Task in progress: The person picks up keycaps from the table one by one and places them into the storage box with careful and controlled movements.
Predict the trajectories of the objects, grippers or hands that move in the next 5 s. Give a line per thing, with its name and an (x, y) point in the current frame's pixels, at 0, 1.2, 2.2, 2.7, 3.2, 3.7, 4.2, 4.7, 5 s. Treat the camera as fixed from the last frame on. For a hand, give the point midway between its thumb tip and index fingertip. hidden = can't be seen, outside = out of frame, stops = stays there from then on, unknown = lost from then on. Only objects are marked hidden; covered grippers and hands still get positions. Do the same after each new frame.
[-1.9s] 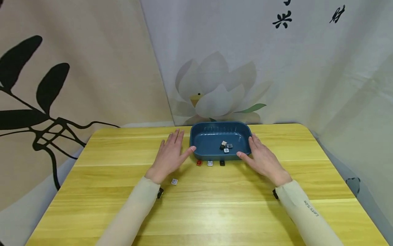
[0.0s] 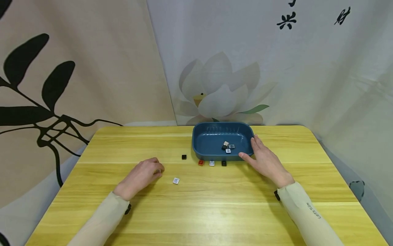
left hand: (159, 173) (173, 164) (204, 149) (213, 148) (217, 147) (215, 147) (214, 145) (216, 141) (211, 139)

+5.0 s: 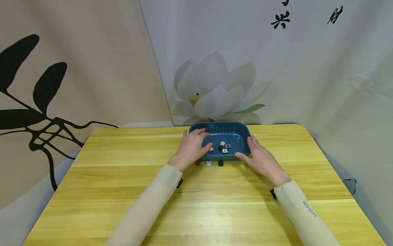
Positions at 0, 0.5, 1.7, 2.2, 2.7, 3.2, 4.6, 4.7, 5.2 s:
white keycap: (173, 182) (173, 182) hidden hidden hidden hidden (199, 151) (201, 149) hidden
left hand: (207, 140) (195, 138) (182, 169) (178, 176) (173, 183) (171, 181) (199, 154) (200, 151) (204, 146)

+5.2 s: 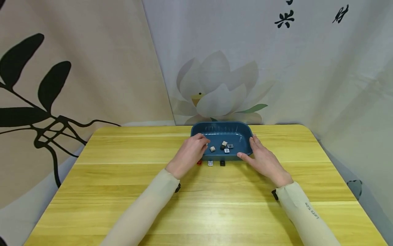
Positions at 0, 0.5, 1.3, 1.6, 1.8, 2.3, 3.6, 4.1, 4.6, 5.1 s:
left hand: (206, 146) (208, 144) (206, 144) (207, 144) (209, 145) (193, 148) (185, 158) (183, 162) (181, 164) (180, 165)

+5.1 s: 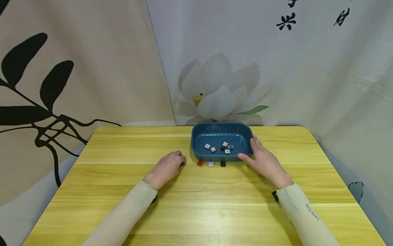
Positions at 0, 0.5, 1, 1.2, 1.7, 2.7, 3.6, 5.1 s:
left hand: (180, 166) (181, 163) (187, 155) (191, 150) (200, 146) (207, 144) (208, 147) (195, 154)

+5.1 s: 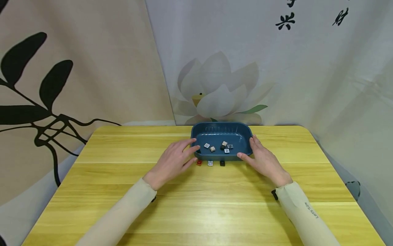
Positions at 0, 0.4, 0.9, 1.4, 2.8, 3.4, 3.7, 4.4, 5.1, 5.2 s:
red keycap: (199, 163) (199, 163) hidden hidden hidden hidden hidden hidden (209, 145) (209, 145)
left hand: (194, 153) (194, 165) (196, 175) (198, 174) (189, 170) (188, 172) (193, 170) (201, 154) (205, 148) (206, 147)

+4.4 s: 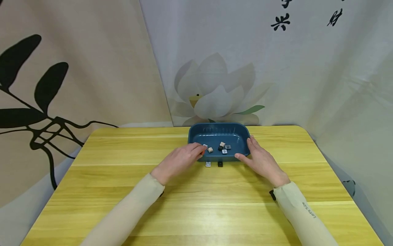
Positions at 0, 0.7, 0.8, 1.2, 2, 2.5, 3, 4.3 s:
red keycap: hidden (206, 145) (206, 145) (205, 147) (200, 151) stops
blue storage box: (219, 142) (219, 142) (219, 142) (219, 142) (219, 142) (219, 142) (219, 141) (210, 142)
left hand: (199, 155) (203, 149) (203, 148) (204, 146) (204, 141) (196, 142) (193, 143) (177, 146)

